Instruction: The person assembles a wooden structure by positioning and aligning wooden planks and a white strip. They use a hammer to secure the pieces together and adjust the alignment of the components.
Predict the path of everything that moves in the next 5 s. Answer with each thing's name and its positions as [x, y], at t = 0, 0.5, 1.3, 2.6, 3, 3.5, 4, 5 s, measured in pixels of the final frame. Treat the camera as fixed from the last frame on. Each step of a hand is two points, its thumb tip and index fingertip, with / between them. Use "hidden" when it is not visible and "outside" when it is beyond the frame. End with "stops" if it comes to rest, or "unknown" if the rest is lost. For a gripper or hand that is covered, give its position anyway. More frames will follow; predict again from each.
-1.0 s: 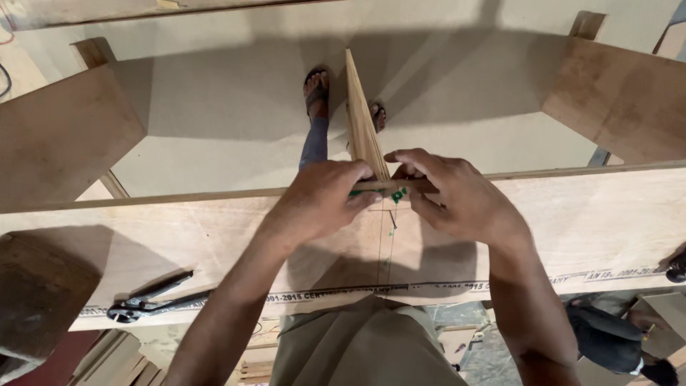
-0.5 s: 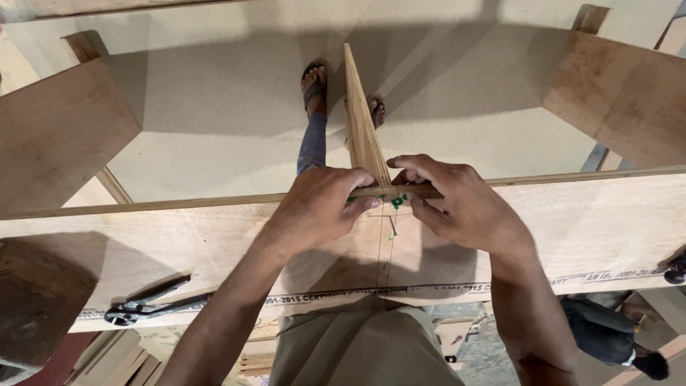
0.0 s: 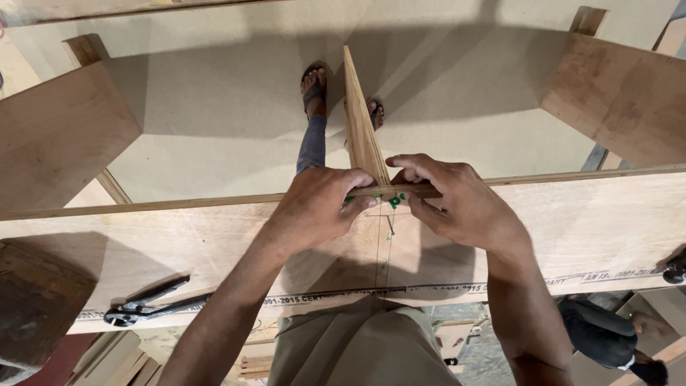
hammer with wooden handle: [676, 269] [676, 269] [676, 269] outside [407, 363] [392, 377] [385, 378] hidden
plywood divider panel: [361, 125] [362, 123] [366, 121] [362, 321] [362, 321] [362, 321] [362, 321] [307, 276]
left hand: [371, 205]/[368, 190] [371, 204]/[369, 187] [370, 201]/[368, 181] [352, 327]/[334, 339] [318, 283]/[328, 312] [321, 282]/[332, 303] [316, 279]/[330, 297] [303, 296]/[289, 281]
right hand: [409, 198]/[395, 161] [410, 197]/[396, 161] [410, 195]/[399, 157] outside/[552, 383] [412, 328]/[415, 316] [403, 325]/[404, 320] [399, 316]/[398, 314] unknown

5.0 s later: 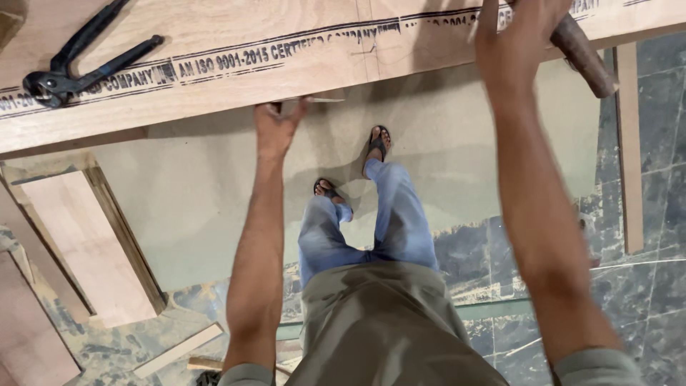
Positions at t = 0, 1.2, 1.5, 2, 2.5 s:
left hand: [310, 100]/[296, 83] [367, 102]/[352, 81] stops

